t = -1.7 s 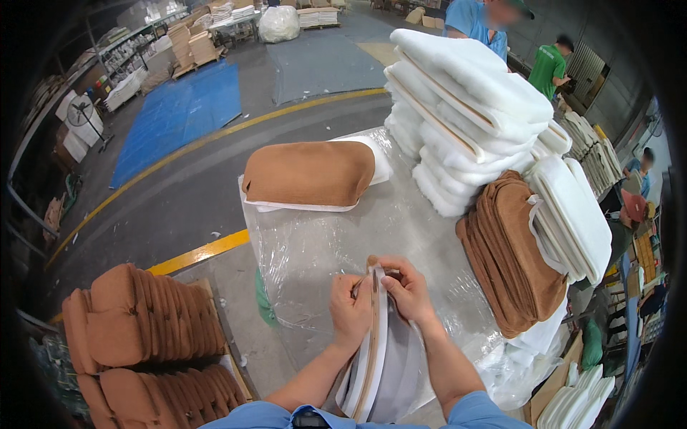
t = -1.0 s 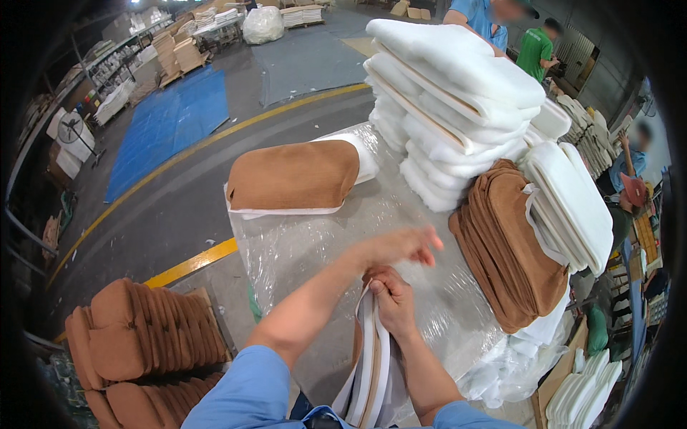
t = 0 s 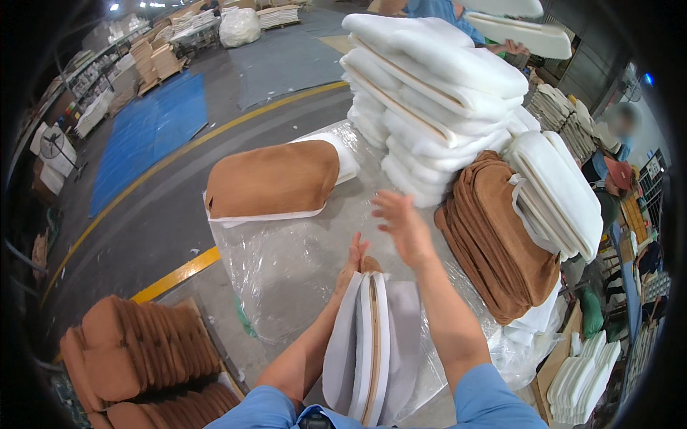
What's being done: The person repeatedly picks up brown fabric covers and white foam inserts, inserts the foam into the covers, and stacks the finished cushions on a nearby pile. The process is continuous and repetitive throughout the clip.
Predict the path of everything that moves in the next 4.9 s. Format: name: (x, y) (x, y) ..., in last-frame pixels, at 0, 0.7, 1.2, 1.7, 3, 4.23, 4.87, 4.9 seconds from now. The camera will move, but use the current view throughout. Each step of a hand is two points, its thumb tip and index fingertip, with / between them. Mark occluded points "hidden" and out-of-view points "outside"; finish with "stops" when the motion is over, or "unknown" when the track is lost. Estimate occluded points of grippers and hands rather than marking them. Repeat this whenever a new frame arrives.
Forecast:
brown fabric cover with white foam insert: (369, 343) (364, 340) (375, 341) (374, 353) (396, 346) (387, 346) (396, 361) (387, 357)
left hand: (348, 243)/(359, 234) (341, 223)/(341, 222) (373, 191)/(395, 196) (445, 252)/(446, 261) (390, 247)/(404, 249) (400, 248)/(414, 257) (405, 260)/(411, 267) (396, 259)/(400, 264)
right hand: (411, 193)/(379, 191) (382, 246)/(371, 223) (366, 271)/(365, 268) (374, 292)/(373, 295) (429, 226)/(401, 221) (394, 279)/(396, 273) (417, 315)/(419, 298) (417, 326)/(420, 303)

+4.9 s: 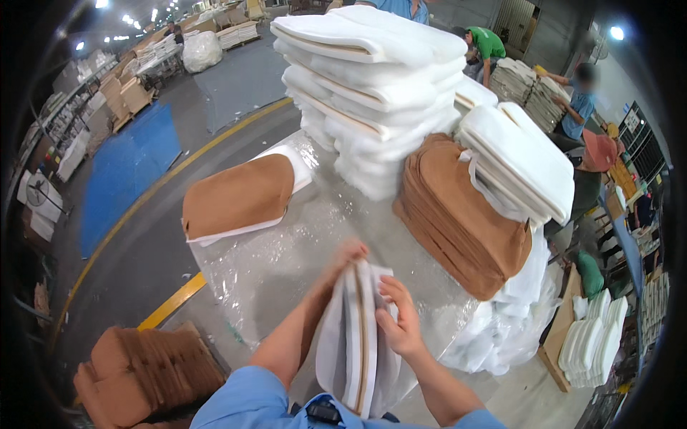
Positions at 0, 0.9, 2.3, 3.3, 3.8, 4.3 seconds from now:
brown fabric cover with white foam insert: (357, 338) (357, 359) (398, 371) (409, 379) (401, 372) (390, 359)
left hand: (359, 247)/(366, 252) (309, 414)/(302, 382) (448, 308)/(452, 301) (444, 308)/(443, 307) (437, 299)/(438, 295) (314, 427)/(318, 408)
right hand: (379, 307)/(381, 285) (433, 294)/(428, 278) (450, 311)/(445, 313) (436, 328)/(437, 329) (448, 288)/(438, 287) (450, 286)/(444, 285)

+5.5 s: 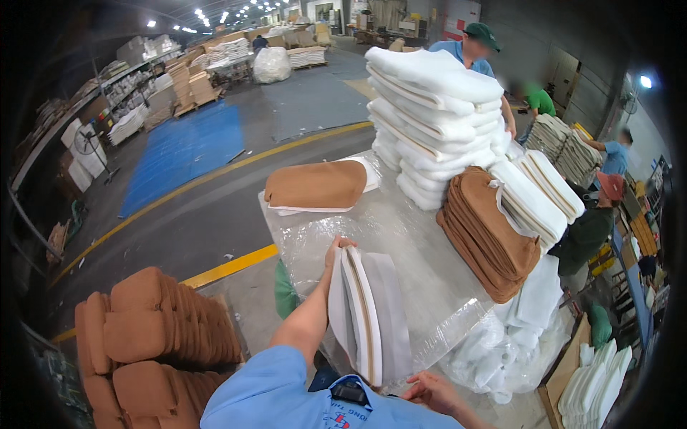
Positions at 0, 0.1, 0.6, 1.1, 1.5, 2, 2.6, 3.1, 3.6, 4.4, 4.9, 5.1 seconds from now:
brown fabric cover with white foam insert: (365, 313) (368, 314) (379, 312) (374, 301) (376, 307) (381, 302) (383, 283) (381, 285) (384, 290) (391, 289) (407, 299) (424, 320)
left hand: (338, 227)/(356, 237) (343, 228)/(361, 241) (359, 259)/(363, 258) (381, 194)/(395, 209) (416, 229)/(417, 248) (363, 227)/(366, 223) (376, 219)/(375, 214) (387, 230)/(389, 233) (392, 231)/(395, 236) (394, 233)/(400, 239) (400, 285)/(407, 285) (374, 342)/(371, 340)
right hand: (420, 375)/(415, 381) (429, 349)/(425, 355) (365, 251)/(357, 239) (366, 246)/(362, 250) (376, 259)/(373, 262) (383, 191)/(368, 196) (397, 208)/(385, 197) (390, 218)/(393, 201) (388, 250)/(384, 235) (397, 246)/(394, 252) (435, 226)/(425, 232) (449, 250)/(449, 255)

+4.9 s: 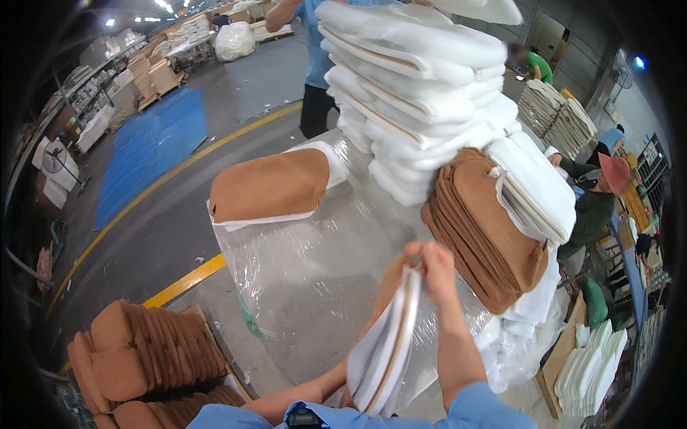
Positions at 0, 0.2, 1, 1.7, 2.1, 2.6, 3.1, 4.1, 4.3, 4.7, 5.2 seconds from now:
brown fabric cover with white foam insert: (386, 338) (409, 352) (371, 387) (369, 401) (367, 400) (373, 399) (361, 399) (426, 354) (404, 375) (354, 415) (360, 415)
left hand: (378, 322)/(388, 312) (352, 377)/(350, 370) (267, 365)/(287, 373) (346, 375)/(339, 345) (354, 369)/(342, 365) (354, 362)/(338, 365) (331, 362)/(317, 365) (353, 423)/(360, 405) (302, 379)/(318, 377) (326, 394)/(317, 391) (324, 380)/(317, 382)
right hand: (423, 243)/(410, 249) (442, 267)/(442, 268) (464, 376)/(442, 375) (422, 369)/(420, 369) (425, 356)/(417, 356) (426, 354)/(420, 358) (419, 357)/(416, 363) (461, 386)/(471, 354) (435, 418)/(458, 377) outside (362, 377)/(361, 368)

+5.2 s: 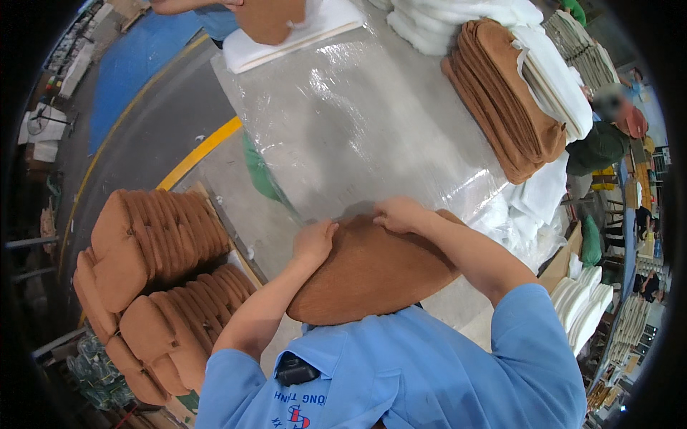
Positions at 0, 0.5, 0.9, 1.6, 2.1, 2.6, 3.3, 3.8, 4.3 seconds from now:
brown fabric cover with white foam insert: (374, 270) (377, 268) (377, 266) (411, 203) (420, 203) (412, 201) (399, 220) (399, 228) (381, 229)
left hand: (335, 226)/(327, 230) (335, 227)/(330, 216) (324, 268)/(324, 250) (341, 268)/(346, 262) (328, 224)/(332, 216) (401, 121)/(391, 117) (285, 161)/(304, 160) (282, 171)/(300, 164) (291, 188)/(310, 178)
right hand: (376, 222)/(376, 214) (369, 232)/(370, 219) (391, 270)/(395, 240) (495, 157)/(484, 146) (398, 160)/(422, 137) (463, 275)/(460, 270) (485, 252)/(465, 238) (482, 262)/(462, 243) (474, 259)/(463, 246)

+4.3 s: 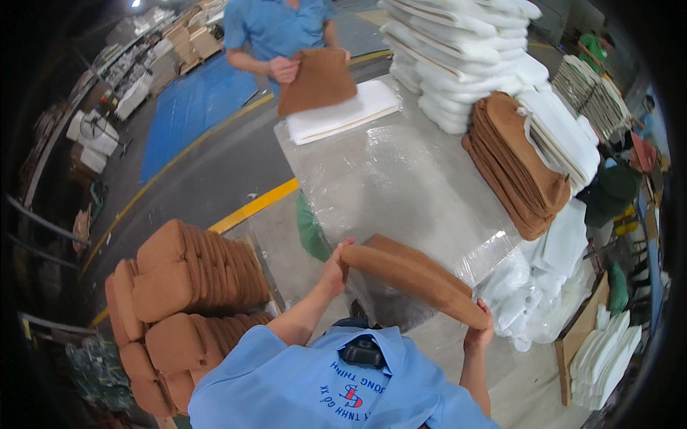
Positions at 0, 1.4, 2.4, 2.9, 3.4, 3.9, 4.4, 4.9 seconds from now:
brown fabric cover with white foam insert: (410, 281) (425, 287) (428, 256) (427, 257) (432, 250) (444, 246) (450, 254) (414, 276)
left hand: (341, 242)/(355, 237) (356, 234)/(373, 227) (337, 222)/(349, 217) (341, 232)/(352, 227) (354, 245)/(366, 240) (438, 236)/(454, 194) (462, 214)/(479, 191) (470, 262)/(467, 262)
right hand: (491, 308)/(481, 298) (518, 306)/(501, 293) (527, 253)/(518, 236) (516, 242)/(505, 218) (511, 220)/(505, 206) (496, 185)/(494, 168) (529, 170)/(494, 173) (492, 265)/(474, 261)

